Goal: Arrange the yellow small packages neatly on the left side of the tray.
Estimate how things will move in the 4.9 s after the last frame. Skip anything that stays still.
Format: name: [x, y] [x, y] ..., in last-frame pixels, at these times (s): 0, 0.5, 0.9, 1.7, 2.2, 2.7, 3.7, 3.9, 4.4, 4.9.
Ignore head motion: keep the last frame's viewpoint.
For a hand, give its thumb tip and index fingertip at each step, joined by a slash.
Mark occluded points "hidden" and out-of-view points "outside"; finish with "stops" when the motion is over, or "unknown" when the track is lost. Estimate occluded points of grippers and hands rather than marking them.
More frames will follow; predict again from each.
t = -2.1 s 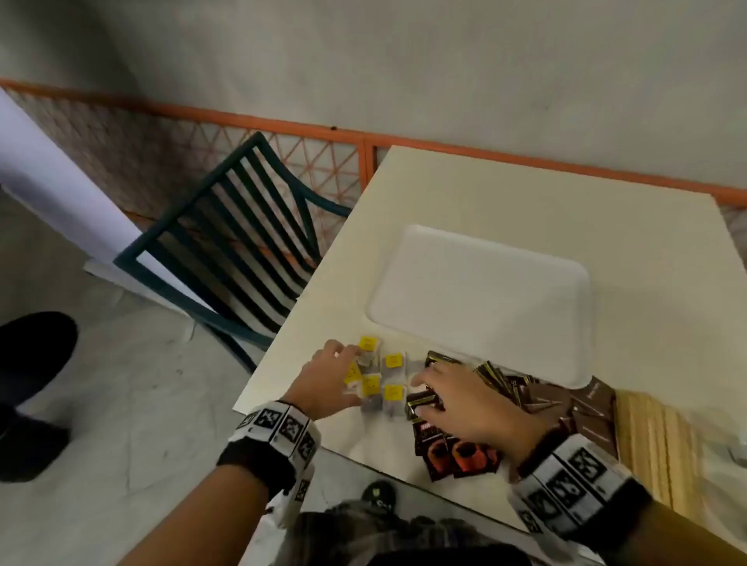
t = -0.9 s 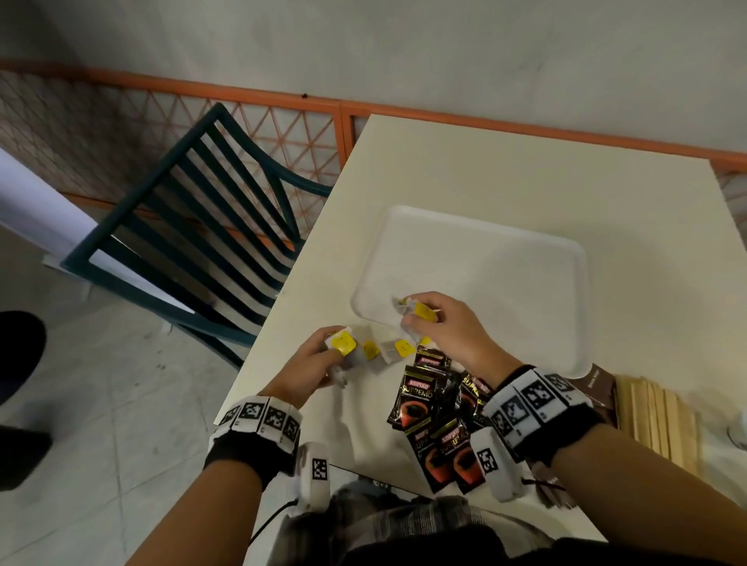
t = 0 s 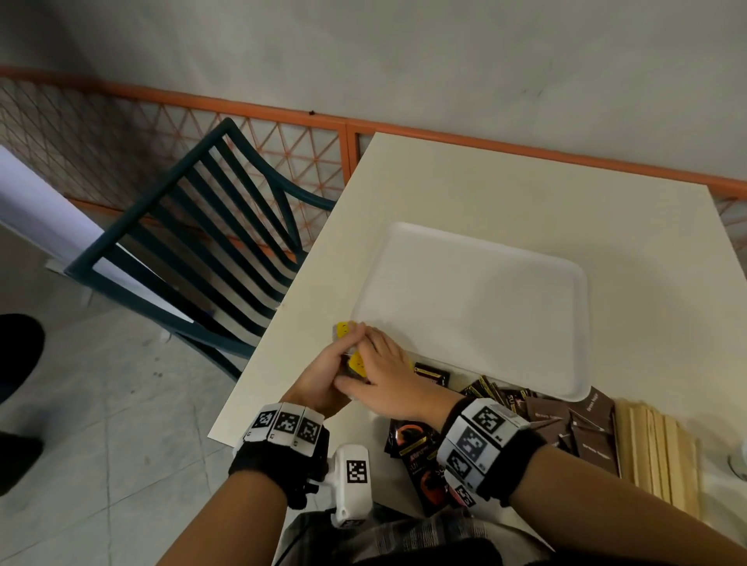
tea bag with yellow tag: hidden hidden hidden [405, 322] [470, 317] [495, 307] [407, 271] [406, 250] [399, 233] [393, 227]
tea bag with yellow tag: hidden [291, 345] [283, 353] [370, 312] [432, 305] [421, 313] [320, 259] [324, 249] [328, 241] [330, 239]
tea bag with yellow tag: hidden [310, 375] [306, 381] [368, 349] [447, 354] [441, 357] [342, 300] [344, 290] [347, 281] [350, 279]
left hand: [363, 325]/[387, 332] [307, 336]/[319, 345] [301, 343]/[310, 350] [386, 312]/[395, 310] [452, 316]/[466, 303] [444, 316]/[454, 306] [341, 274]/[349, 261] [344, 270]/[353, 256] [345, 260]/[353, 246] [354, 249]/[356, 249]
right hand: [336, 375]/[346, 322] [375, 382]/[374, 360] [382, 367]/[374, 359] [385, 374]/[368, 347] [475, 320]/[481, 317] [497, 312]/[499, 310] [406, 281]/[408, 274] [407, 260]/[405, 256] [397, 243]/[396, 239] [386, 236]/[388, 228]

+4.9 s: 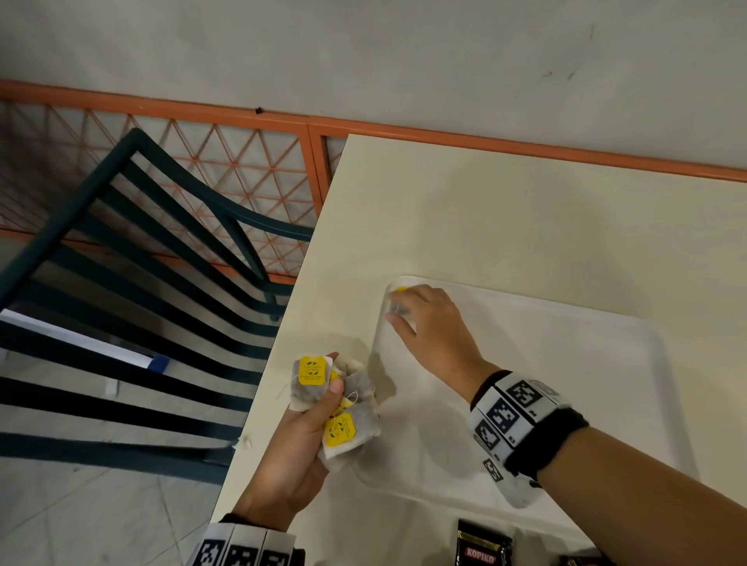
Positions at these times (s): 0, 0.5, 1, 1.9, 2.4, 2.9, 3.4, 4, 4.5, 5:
tea bag with yellow tag: [309, 379] [352, 358] [434, 321] [434, 305] stops
tea bag with yellow tag: [348, 428] [377, 439] [369, 437] [374, 442] [374, 415] [399, 392] [403, 360] [395, 349] [396, 342] [395, 342]
tea bag with yellow tag: hidden hidden hidden hidden hidden [346, 392] [325, 400] [324, 398] [323, 399] [331, 400]
tea bag with yellow tag: hidden [364, 387] [351, 383] [352, 387] [343, 370] [317, 364] [297, 373] [296, 372] [296, 372] [304, 373]
left hand: [352, 388]/[349, 354] [376, 390]/[388, 372] [379, 385]/[380, 362] [378, 392]/[382, 368] [363, 371]/[366, 343] [335, 360]/[336, 336] [315, 367]/[317, 344] [315, 366]/[315, 343] [315, 367]/[315, 344] [323, 365]/[326, 346]
right hand: [389, 312]/[387, 295] [354, 351]/[357, 347] [432, 313]/[442, 301] [429, 315]/[434, 299] [389, 345]/[400, 357] [406, 394]/[394, 383] [420, 353]/[430, 355] [401, 386]/[387, 371] [404, 386]/[386, 360] [383, 374]/[368, 363]

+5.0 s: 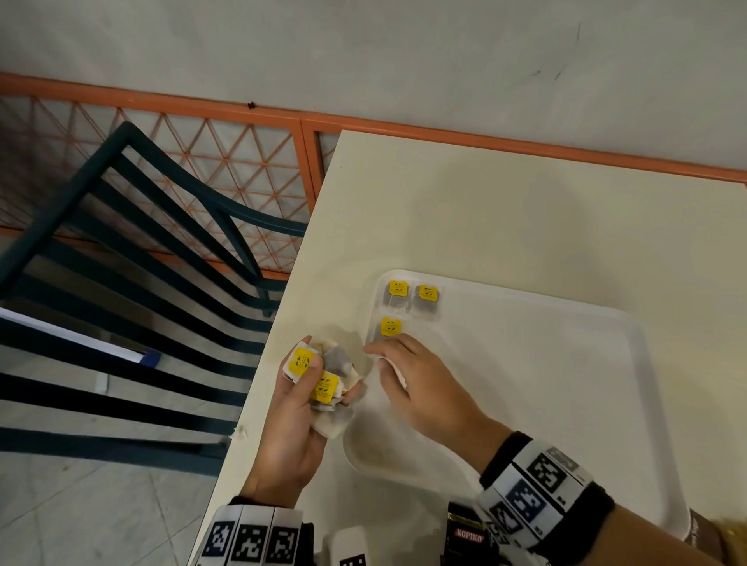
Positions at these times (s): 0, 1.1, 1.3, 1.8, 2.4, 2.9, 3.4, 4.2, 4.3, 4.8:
tea bag with yellow tag: [327, 389] [392, 342] [413, 341] [422, 340] stops
tea bag with yellow tag: hidden [367, 376] [349, 378] [346, 380] [357, 380] [399, 351] [383, 380] [380, 371] stops
tea bag with yellow tag: [300, 363] [323, 360] [307, 365] [303, 368] [311, 367] [308, 379] [294, 387] [338, 381] [345, 388] [372, 403]
left hand: [318, 356]/[322, 337] [340, 353]/[348, 334] [321, 358]/[327, 338] [316, 360]/[322, 340] [326, 356]/[334, 339] [320, 369]/[323, 351] [306, 376]/[309, 358] [345, 377]/[360, 371] [345, 379]/[367, 373] [372, 396]/[376, 369]
right hand: [377, 364]/[363, 354] [397, 344]/[388, 341] [417, 342]/[413, 335] [419, 364]/[414, 364] [406, 382]/[390, 351] [400, 359]/[395, 349] [389, 402]/[387, 396] [354, 398]/[353, 382] [360, 399]/[361, 392] [372, 412]/[373, 401]

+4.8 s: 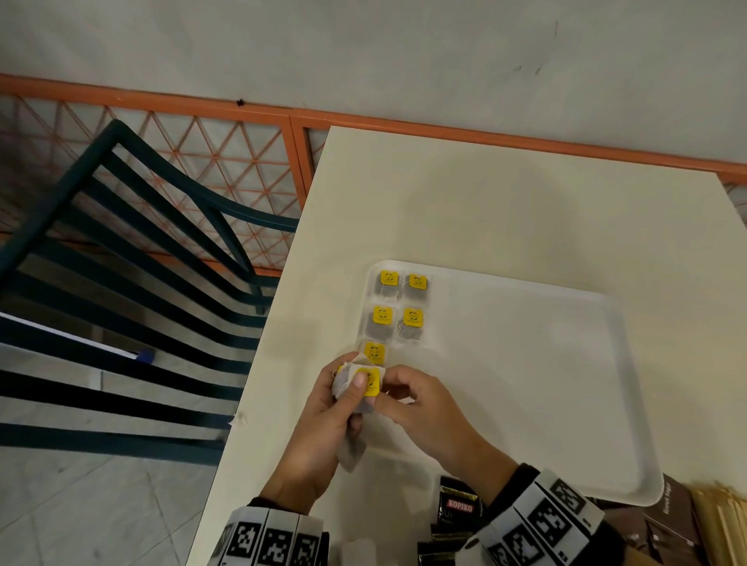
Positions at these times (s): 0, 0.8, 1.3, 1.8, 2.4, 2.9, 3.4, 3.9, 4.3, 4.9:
tea bag with yellow tag: [365, 384] [409, 361] [403, 360] hidden hidden [403, 361] stops
tea bag with yellow tag: hidden [333, 366] [341, 370] [354, 382] [379, 375] [369, 393] [368, 404] [360, 404] stops
tea bag with yellow tag: hidden hidden hidden hidden [330, 399] [331, 406] [310, 412] [332, 401] [355, 386] [382, 388]
tea bag with yellow tag: hidden hidden hidden hidden [325, 449] [333, 472] [315, 464] [318, 470] [333, 465] [347, 471]
left hand: [365, 376]/[368, 353] [330, 369]/[339, 351] [342, 373]/[351, 359] [351, 390]/[366, 368] [334, 391]/[346, 377] [353, 409]/[353, 394] [307, 390]/[324, 398] [324, 391]/[335, 381] [343, 385]/[354, 376] [365, 391]/[373, 400]
right hand: [365, 393]/[366, 382] [409, 391]/[402, 377] [393, 382]/[392, 380] [389, 365]/[384, 363] [400, 373]/[385, 369] [369, 397]/[382, 362] [373, 414]/[384, 405] [366, 402]/[383, 394] [361, 387]/[358, 384] [378, 397]/[373, 389]

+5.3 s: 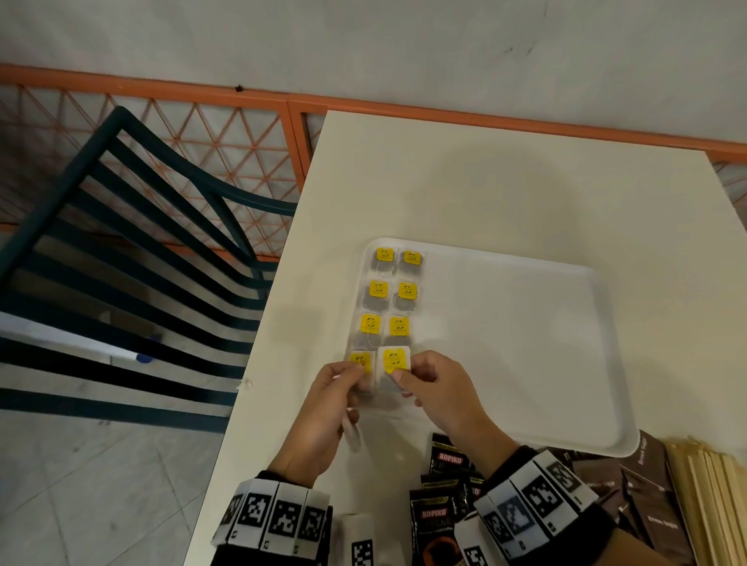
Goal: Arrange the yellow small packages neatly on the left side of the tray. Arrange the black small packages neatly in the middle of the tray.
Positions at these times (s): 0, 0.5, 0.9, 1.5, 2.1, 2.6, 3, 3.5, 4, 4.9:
tea bag with yellow tag: [351, 432] [360, 391] [373, 382] stops
bunch of black coffee sachets: hidden hidden hidden hidden [450, 562] [460, 540] [452, 523] [416, 524] [471, 561] [371, 521]
left hand: [360, 369]/[366, 370] [359, 382]/[354, 347] [355, 372]/[349, 344] [311, 364]/[331, 354] [356, 444]/[365, 414] [472, 553]/[401, 475] [453, 524]/[426, 493] [409, 508]/[396, 495] [459, 527]/[449, 490] [372, 507]/[370, 478]
right hand: [392, 370]/[398, 371] [392, 366]/[404, 355] [375, 383]/[376, 377] [386, 370]/[395, 358] [419, 483]/[403, 448] outside/[498, 554] outside/[475, 555] [476, 555]/[468, 504] [449, 530]/[452, 479] [427, 499]/[439, 441]

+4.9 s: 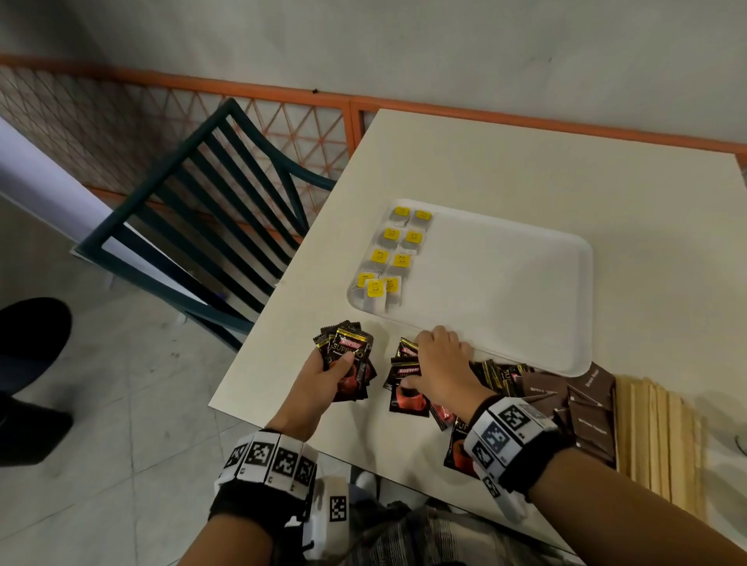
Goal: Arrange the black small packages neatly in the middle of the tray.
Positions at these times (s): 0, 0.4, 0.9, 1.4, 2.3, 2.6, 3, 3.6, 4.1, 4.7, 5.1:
bunch of black coffee sachets: [347, 358] [372, 337] [377, 334] [403, 360] [396, 355] [417, 357] [417, 343] [396, 297] [381, 272] [414, 282] [415, 268]
small stack of black coffee sachets: [500, 377] [500, 377] [500, 377] [469, 385] [495, 318] [444, 350] hidden hidden hidden hidden hidden
left hand: [350, 352]/[353, 338] [363, 318]/[382, 317] [381, 330]/[385, 316] [410, 356]/[411, 341] [402, 351]/[398, 335] [408, 335]/[430, 329] [416, 315]/[452, 329] [416, 289]/[430, 289] [378, 232]/[418, 255] [434, 266]/[444, 272] [427, 277]/[439, 271]
right hand: [397, 373]/[415, 339] [384, 332]/[394, 306] [454, 342]/[463, 311] [446, 398]/[491, 357] [499, 309]/[507, 283] [441, 342]/[436, 297] [423, 340]/[417, 283] [386, 346]/[381, 258] [355, 318]/[374, 228] [396, 322]/[398, 236] [398, 325]/[401, 215]

